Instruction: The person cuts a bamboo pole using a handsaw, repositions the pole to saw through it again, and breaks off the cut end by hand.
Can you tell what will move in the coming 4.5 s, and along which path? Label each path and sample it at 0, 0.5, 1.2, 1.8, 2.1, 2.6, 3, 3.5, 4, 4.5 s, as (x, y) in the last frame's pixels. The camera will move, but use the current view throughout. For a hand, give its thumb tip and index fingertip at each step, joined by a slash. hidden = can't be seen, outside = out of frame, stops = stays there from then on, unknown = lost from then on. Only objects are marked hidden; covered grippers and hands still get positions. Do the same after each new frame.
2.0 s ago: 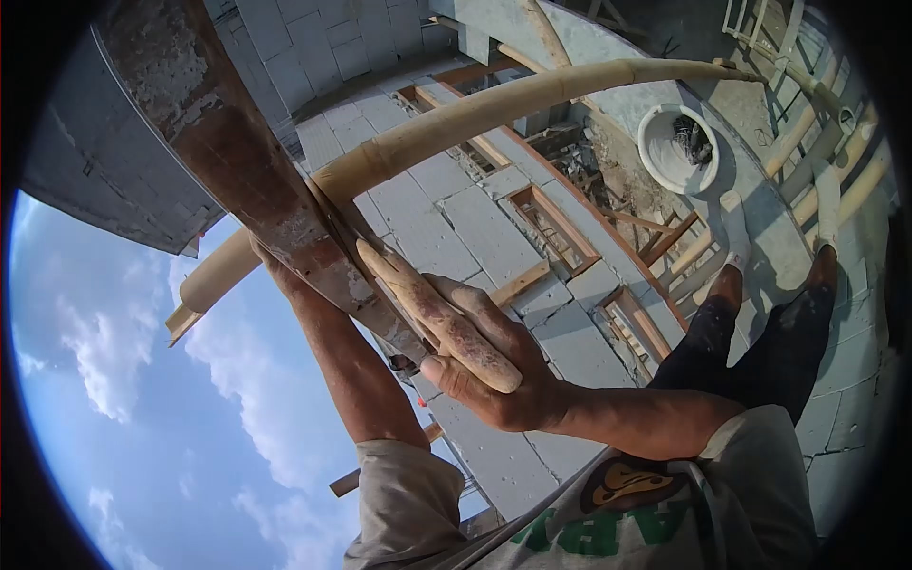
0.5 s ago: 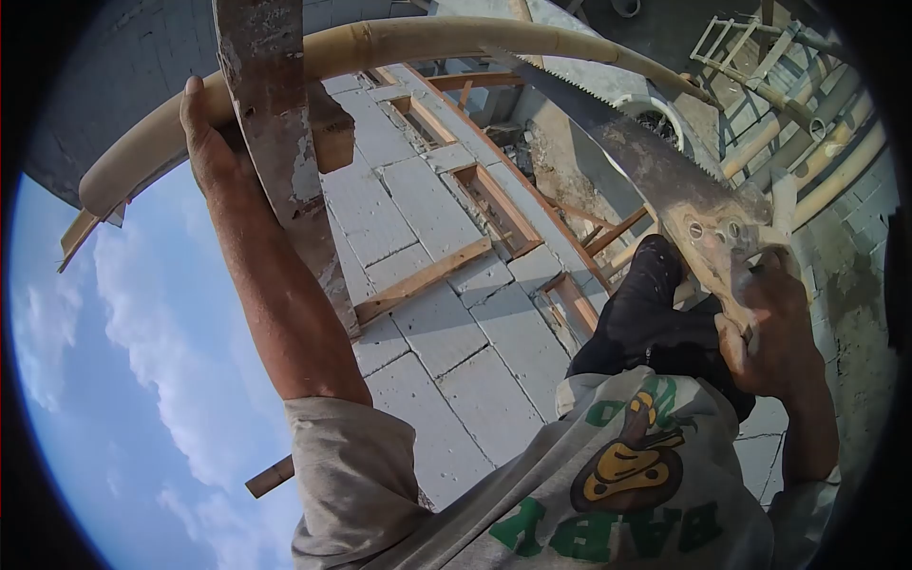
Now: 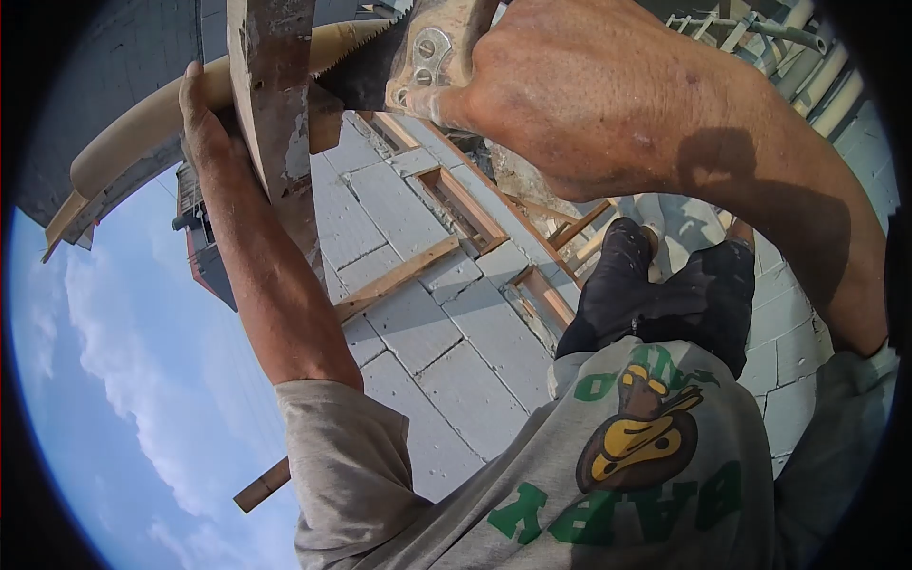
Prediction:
handsaw with wooden handle: (378, 71) (364, 53) (373, 39) (348, 35) (356, 9) (630, 157) (682, 170) (360, 2) (339, 30) (346, 49)
long bamboo pole with notched end: (331, 46) (333, 40) (341, 37) (336, 38) (333, 42) (425, 32) (435, 28) (443, 29) (436, 25) (425, 29)
left hand: (191, 70)/(210, 68) (192, 68)/(214, 67) (191, 71)/(213, 70) (194, 69)/(219, 69) (195, 73)/(224, 76) (191, 79)/(221, 65) (196, 69)/(226, 57) (196, 76)/(231, 56) (200, 69)/(233, 56) (191, 82)/(222, 77)
right hand: (521, 112)/(485, 105) (520, 80)/(487, 79) (527, 72)/(492, 67) (479, 73)/(447, 69) (474, 69)/(444, 69) (679, 241)/(662, 163) (754, 239)/(727, 207) (418, 78)/(399, 96) (379, 63)/(379, 117) (402, 80)/(383, 121)

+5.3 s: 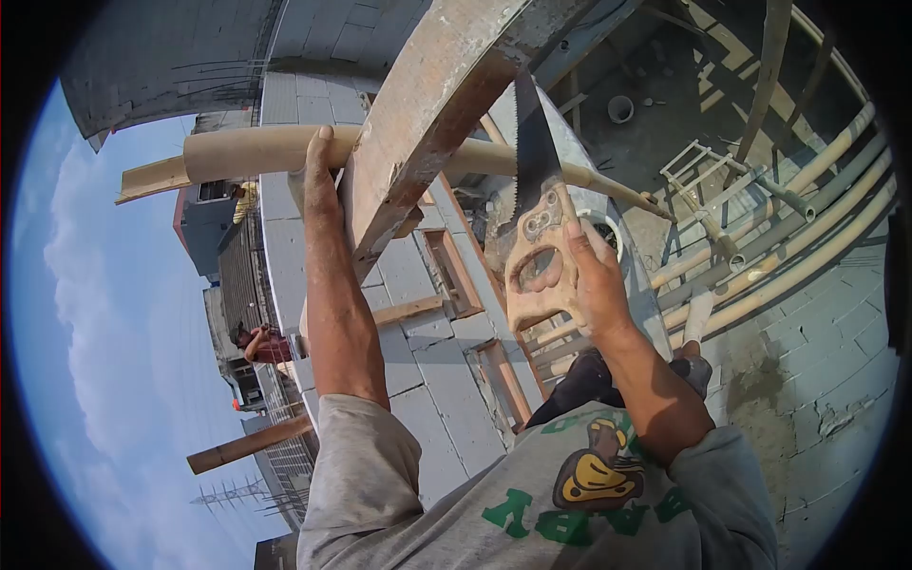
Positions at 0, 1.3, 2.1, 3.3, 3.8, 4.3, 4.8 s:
handsaw with wooden handle: (536, 174) (689, 222) (673, 151) hidden (492, 37) (614, 100) (702, 173)
long bamboo pole with notched end: (477, 157) (485, 176) (375, 100) (442, 74) (484, 46) (505, 60) (468, 51)
left hand: (327, 131)/(328, 131) (383, 38)/(367, 29) (326, 71)/(334, 73) (296, 120)/(295, 125) (546, 184)/(545, 180) (542, 118)/(533, 113) (463, 34)/(462, 30)
right hand: (573, 226)/(549, 230) (684, 212)/(674, 209) (664, 177)/(661, 177) (451, 98)/(455, 69) (469, 75)/(491, 52) (546, 101)/(555, 88) (693, 192)/(697, 175)

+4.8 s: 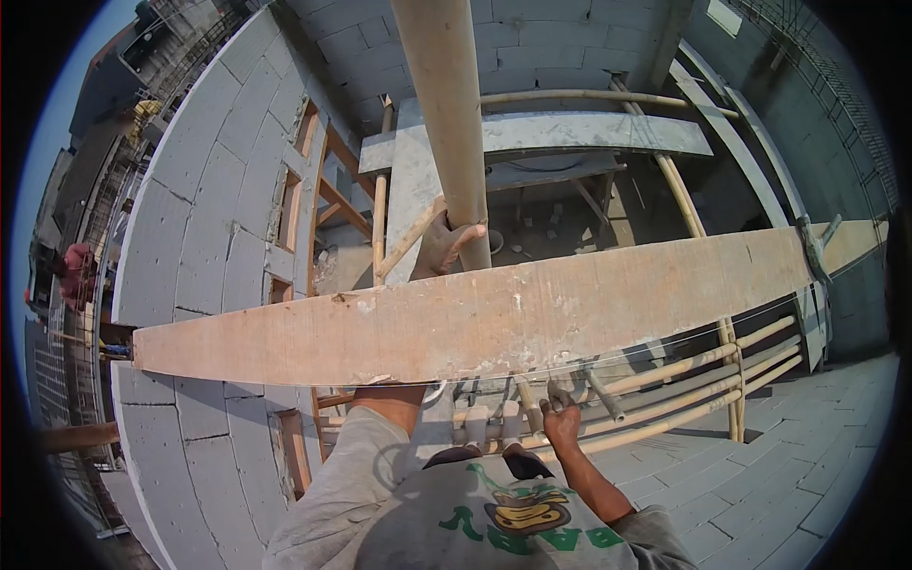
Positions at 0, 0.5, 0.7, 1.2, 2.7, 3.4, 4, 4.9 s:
handsaw with wooden handle: (556, 390) (577, 377) (576, 377) (556, 389) (539, 411) (538, 406) (519, 408) (564, 453)
long bamboo pole with notched end: (470, 235) (465, 234) (466, 237) (446, 232) (426, 302) (423, 313) (417, 315) (421, 330)
left hand: (484, 229)/(476, 204) (473, 224)/(466, 199) (491, 228)/(469, 204) (472, 259)/(453, 236) (395, 272)/(371, 252) (391, 293)/(375, 272) (393, 295)/(379, 273) (381, 285)/(376, 266)
right hand: (542, 400)/(551, 389) (563, 382)/(569, 373) (565, 382)/(571, 373) (543, 400)/(550, 388) (526, 427)/(529, 422) (538, 412)/(531, 406) (525, 453)/(546, 431) (574, 517)/(598, 469)

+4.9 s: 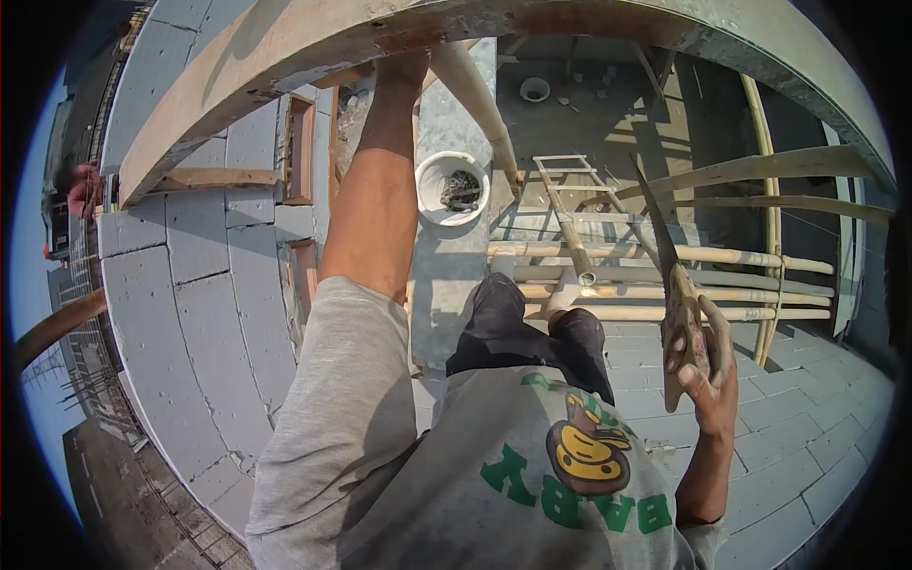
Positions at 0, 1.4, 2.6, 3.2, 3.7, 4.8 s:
handsaw with wooden handle: (670, 265) (587, 198) (438, 124) (412, 126) (412, 128) (364, 118)
long bamboo pole with notched end: (473, 97) (465, 90) (464, 54) (460, 51) (459, 52) (457, 63)
left hand: (425, 37)/(420, 20) (451, 2)/outside (455, 6)/outside (449, 4)/outside (452, 9)/outside (447, 8)/outside
right hand: (683, 367)/(702, 305) (615, 330)/(625, 331) (542, 232)/(505, 217) (513, 216)/(463, 200) (498, 204)/(463, 182) (475, 155)/(435, 133)

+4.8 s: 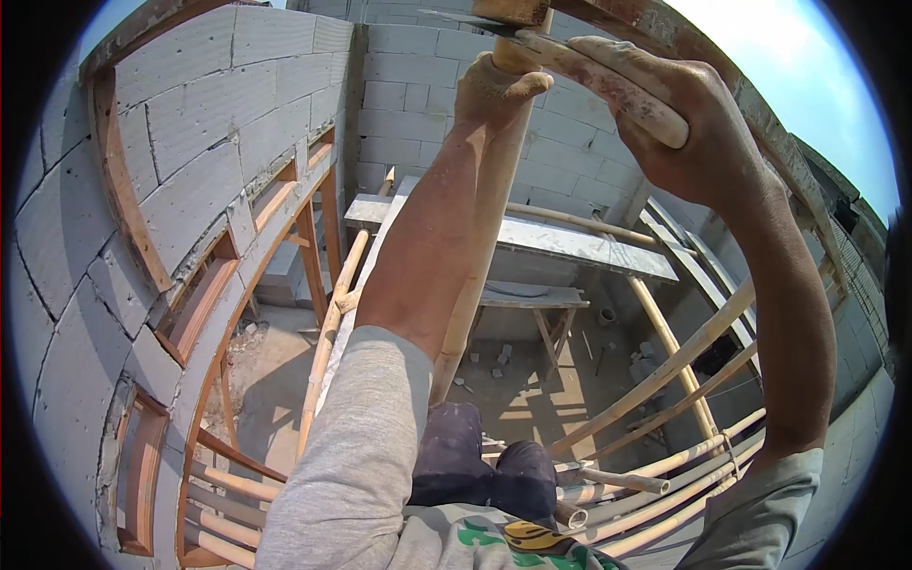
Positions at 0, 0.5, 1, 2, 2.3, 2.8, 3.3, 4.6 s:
handsaw with wooden handle: (524, 40) (528, 42) (579, 55) (735, 305) (692, 311) (614, 414) (645, 455) (675, 400)
long bamboo pole with notched end: (502, 171) (505, 160) (508, 164) (475, 191) (487, 182) (537, 207) (548, 114) (402, 39)
left hand: (549, 81)/(529, 73) (546, 80)/(528, 76) (544, 77)/(524, 73) (529, 76)/(484, 67) (538, 78)/(486, 70) (515, 86)/(502, 107) (509, 94)/(502, 115) (417, 48)/(435, 59)
right hand: (641, 129)/(618, 76) (651, 130)/(620, 72) (690, 141)/(681, 82) (770, 425)/(789, 390) (736, 397)/(746, 361) (635, 432)/(630, 421) (680, 480)/(670, 464) (699, 415)/(683, 399)

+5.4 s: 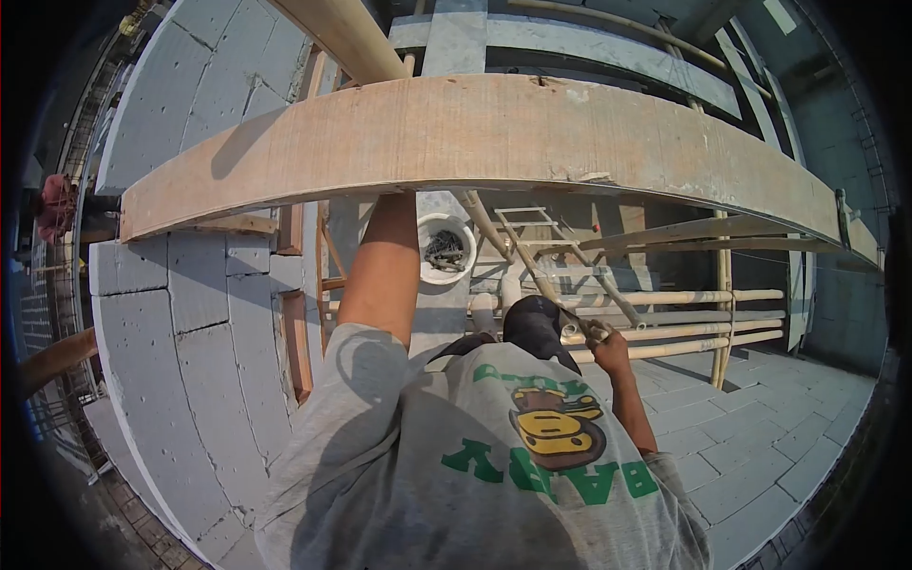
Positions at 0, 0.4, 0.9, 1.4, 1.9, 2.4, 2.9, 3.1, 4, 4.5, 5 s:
handsaw with wooden handle: (579, 322) (581, 335) (577, 345) (572, 377) (572, 367) (582, 363) (590, 330) (599, 323) (601, 309) (500, 317) (530, 320)
right hand: (589, 340)/(592, 324) (591, 354)/(595, 340) (583, 356)/(589, 348) (579, 388)/(586, 378) (582, 378)/(583, 370) (594, 372)/(598, 360) (600, 341)/(602, 329) (605, 333)/(606, 319) (598, 320)/(604, 305) (488, 324)/(505, 311) (496, 327)/(515, 317)

